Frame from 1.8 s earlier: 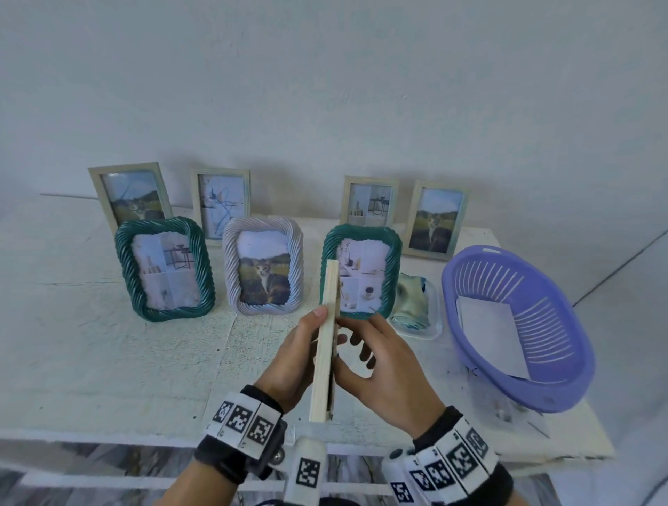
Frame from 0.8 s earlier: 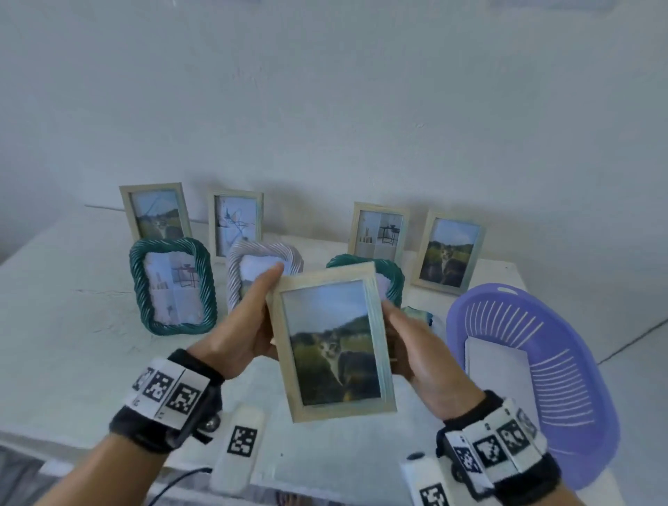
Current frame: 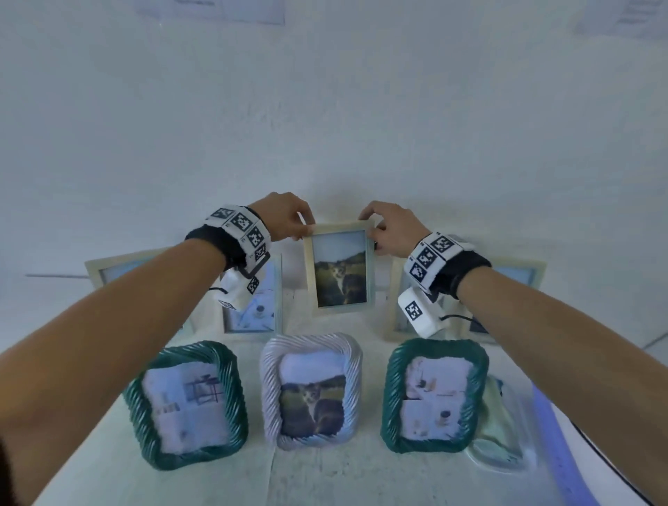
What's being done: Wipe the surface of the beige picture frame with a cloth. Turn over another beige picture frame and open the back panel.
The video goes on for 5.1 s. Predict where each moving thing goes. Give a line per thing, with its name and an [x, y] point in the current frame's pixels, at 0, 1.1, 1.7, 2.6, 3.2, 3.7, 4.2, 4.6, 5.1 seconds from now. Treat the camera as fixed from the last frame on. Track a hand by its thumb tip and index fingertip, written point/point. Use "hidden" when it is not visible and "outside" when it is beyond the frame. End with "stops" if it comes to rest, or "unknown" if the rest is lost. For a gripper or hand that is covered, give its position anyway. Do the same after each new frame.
beige picture frame with cat photo: [340, 268] [339, 287] stops
beige picture frame with collage photo: [250, 296] [250, 296] [265, 243] outside outside outside stops
collage photo with coffee cup: [252, 298] [252, 298] [265, 243] outside hidden hidden hidden hidden hidden
left hand: [315, 230]/[312, 229] [232, 250]/[241, 238] [233, 185]/[244, 186] outside/[399, 475] outside outside outside outside outside
right hand: [371, 230]/[361, 224] [299, 240]/[301, 232] [297, 187]/[304, 195] outside outside outside outside [379, 495]/[400, 481] outside/[398, 487]

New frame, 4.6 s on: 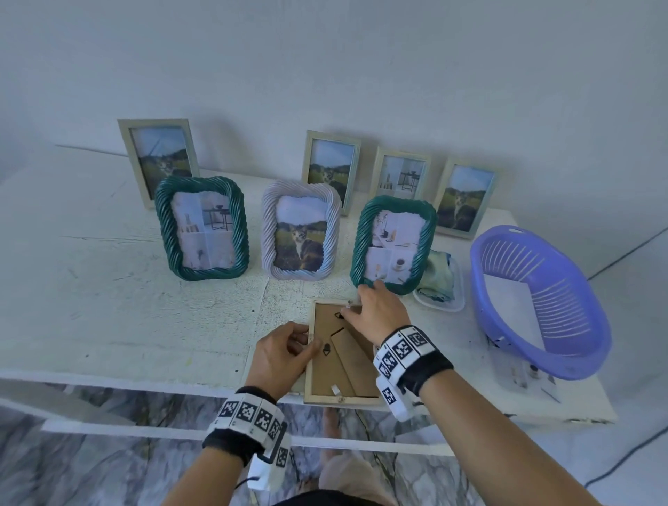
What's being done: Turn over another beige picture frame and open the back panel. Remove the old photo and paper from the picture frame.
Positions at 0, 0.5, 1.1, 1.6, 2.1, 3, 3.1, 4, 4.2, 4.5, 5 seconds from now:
brown back panel: [344, 352] [344, 352] [341, 351] [352, 345] [412, 362] [419, 358] stops
collage photo with coffee cup: hidden hidden hidden hidden [343, 352] [339, 350] [340, 350] [353, 334] [371, 334] [429, 369] [535, 431]
left hand: [320, 341]/[310, 333] [317, 341]/[309, 325] [317, 342]/[310, 323] [310, 343]/[312, 324] [310, 343]/[311, 325] [310, 343]/[312, 324] [310, 343]/[312, 324] [337, 313]/[362, 329] [346, 335]/[367, 333] [402, 353]/[399, 318] [528, 353]/[519, 334]
right hand: [344, 306]/[361, 302] [356, 310]/[358, 302] [329, 403]/[334, 391] [346, 361]/[354, 350] [414, 379]/[415, 358] [316, 387]/[340, 315] [318, 378]/[343, 311] [362, 349]/[379, 302] [395, 350]/[406, 321] [464, 395]/[456, 388] [582, 459]/[573, 450]

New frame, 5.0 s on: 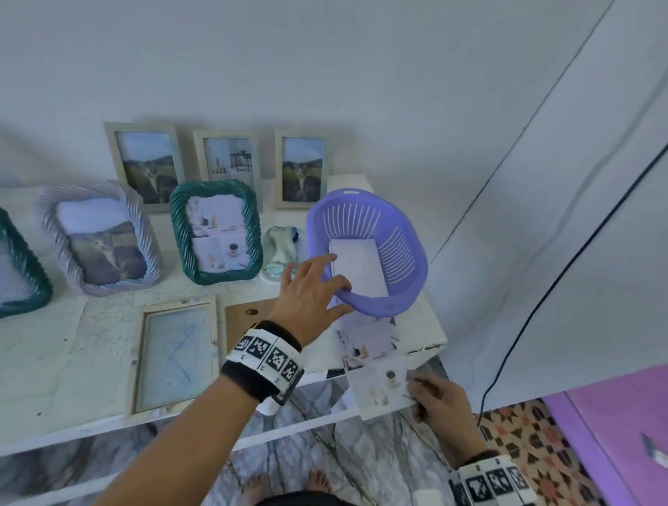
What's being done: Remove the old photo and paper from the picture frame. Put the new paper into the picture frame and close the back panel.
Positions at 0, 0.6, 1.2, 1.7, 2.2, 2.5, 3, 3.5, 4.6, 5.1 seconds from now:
brown back panel: [253, 332] [253, 332] [253, 332] [253, 332] [253, 332] [253, 332] [253, 332] [253, 332] [163, 356] [166, 356]
collage photo with coffee cup: [376, 373] [370, 329] stops
white-backed photo of black side table: [358, 267] [358, 267] [358, 267] [355, 269] [336, 216] [226, 274] [180, 352] [164, 357] hidden hidden
left hand: [349, 306]/[344, 289] [350, 308]/[344, 294] [352, 313]/[347, 300] [352, 310]/[347, 297] [283, 257]/[279, 238] [199, 282]/[201, 273] [129, 360]/[123, 339] [122, 370]/[130, 347] stops
right hand: [413, 385]/[406, 380] [394, 315]/[411, 334] [353, 236]/[364, 231] [347, 249]/[343, 225] [341, 165]/[329, 169] [245, 220]/[247, 202] [215, 348]/[201, 345] [186, 343]/[201, 330] [157, 359]/[191, 344] [215, 353]/[207, 346]

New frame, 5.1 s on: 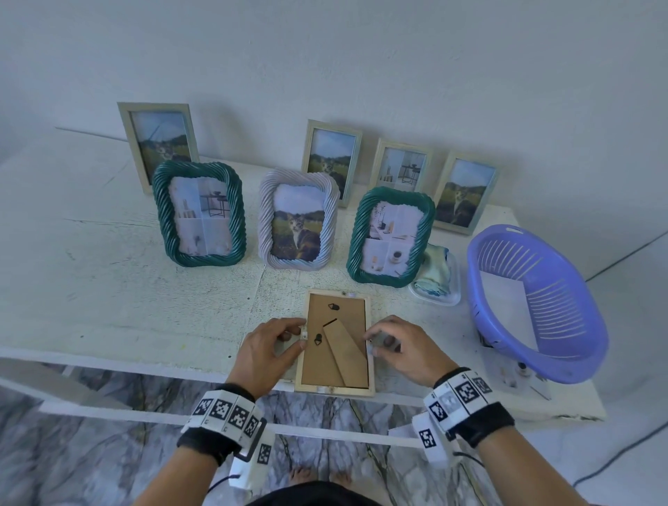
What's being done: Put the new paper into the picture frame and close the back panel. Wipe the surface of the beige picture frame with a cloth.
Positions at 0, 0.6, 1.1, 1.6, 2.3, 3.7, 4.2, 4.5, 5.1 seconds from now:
beige picture frame with collage photo: [336, 343] [336, 343] [336, 343] [336, 343] [336, 343] [342, 326] [317, 330] [323, 328] [333, 336]
white-backed photo of black side table: hidden hidden hidden hidden hidden [345, 325] [318, 327] [324, 326] [334, 335]
pale green cloth: [433, 272] [433, 272] [433, 272] [433, 272] [433, 272] [433, 267] [438, 262] [425, 297] [345, 317]
left hand: [304, 343]/[306, 323] [303, 342]/[313, 333] [303, 341]/[314, 335] [304, 341]/[314, 335] [304, 341]/[313, 334] [312, 303]/[314, 279] [283, 307]/[278, 273] [295, 297]/[290, 267] [311, 303]/[307, 270]
right hand: [371, 351]/[364, 341] [360, 337]/[371, 337] [355, 305]/[348, 285] [361, 324]/[345, 299] [322, 374]/[353, 315] [433, 276]/[435, 259] [429, 271]/[432, 255] [421, 308]/[424, 285] [345, 337]/[335, 320]

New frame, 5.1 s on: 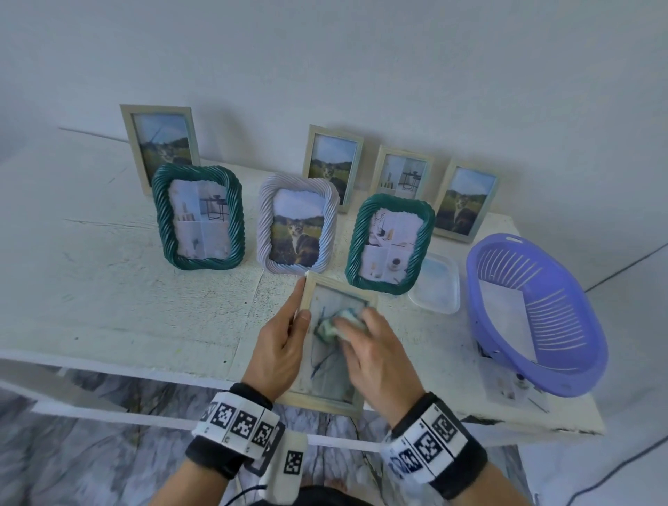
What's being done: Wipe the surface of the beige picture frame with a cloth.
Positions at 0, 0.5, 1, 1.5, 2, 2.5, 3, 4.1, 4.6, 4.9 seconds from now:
beige picture frame with collage photo: [330, 344] [330, 347] [326, 333] [328, 337] [332, 343] [330, 345] [328, 343] [317, 335] [330, 338] [338, 329]
white-backed photo of black side table: [330, 344] [328, 346] [326, 333] [328, 337] [332, 343] [332, 341] [328, 342] [319, 333] [330, 338] [337, 329]
pale green cloth: [342, 324] [332, 314] [335, 330] [345, 322] [343, 329] [320, 373] [335, 347] [309, 371] [349, 303] [347, 372]
left hand: [307, 310]/[304, 276] [305, 312]/[304, 278] [295, 300]/[291, 268] [295, 305]/[293, 273] [302, 307]/[297, 278] [301, 310]/[298, 283] [300, 305]/[296, 277] [283, 300]/[285, 270] [301, 300]/[299, 269] [303, 294]/[303, 265]
right hand: [342, 346]/[332, 328] [332, 332]/[324, 315] [338, 350]/[330, 337] [347, 340]/[340, 328] [344, 345]/[337, 334] [325, 394]/[314, 390] [341, 360]/[333, 353] [318, 390]/[301, 379] [351, 314]/[349, 305] [350, 386]/[335, 372]

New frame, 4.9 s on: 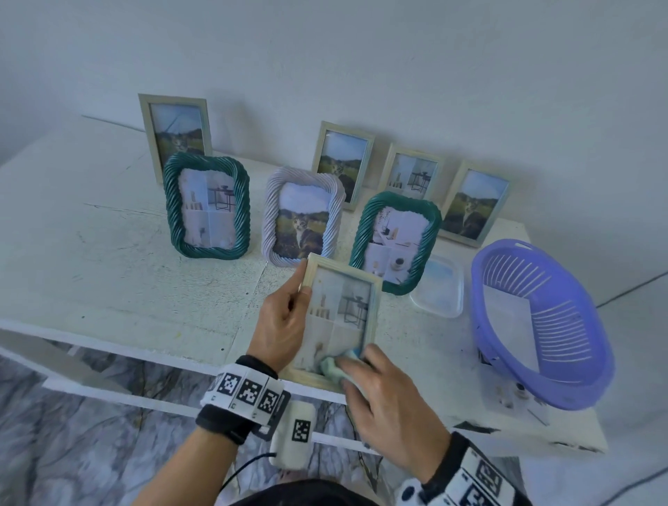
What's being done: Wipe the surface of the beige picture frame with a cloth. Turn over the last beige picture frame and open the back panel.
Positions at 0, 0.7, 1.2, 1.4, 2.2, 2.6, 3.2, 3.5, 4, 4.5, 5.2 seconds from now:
beige picture frame with collage photo: [334, 323] [339, 322] [337, 320] [342, 318] [391, 311] [412, 322] [378, 298] [282, 83] [250, 82] [260, 134] [260, 138]
white-backed photo of black side table: [334, 323] [339, 322] [337, 320] [342, 318] [382, 320] [405, 321] [378, 298] [282, 85] [250, 83] [259, 135] [260, 138]
pale green cloth: [340, 366] [441, 286] [443, 269] [441, 282] [441, 282] [441, 282] [441, 282] [441, 282] [441, 282] [441, 282] hidden
left hand: [303, 286]/[304, 257] [304, 290]/[302, 259] [302, 287]/[301, 259] [309, 285]/[307, 270] [406, 293]/[400, 287] [433, 305]/[380, 267] [311, 214]/[363, 259] [215, 3]/[268, 78] [230, 37]/[246, 71] [245, 103]/[253, 122] [210, 59]/[214, 64]
right hand: [342, 380]/[329, 366] [434, 307]/[439, 289] [432, 291]/[438, 272] [421, 292]/[419, 292] [400, 327]/[409, 315] [438, 313]/[416, 315] [426, 264]/[395, 270] [338, 76]/[331, 71] [293, 60]/[288, 48] [297, 118]/[293, 112] [282, 87]/[285, 89]

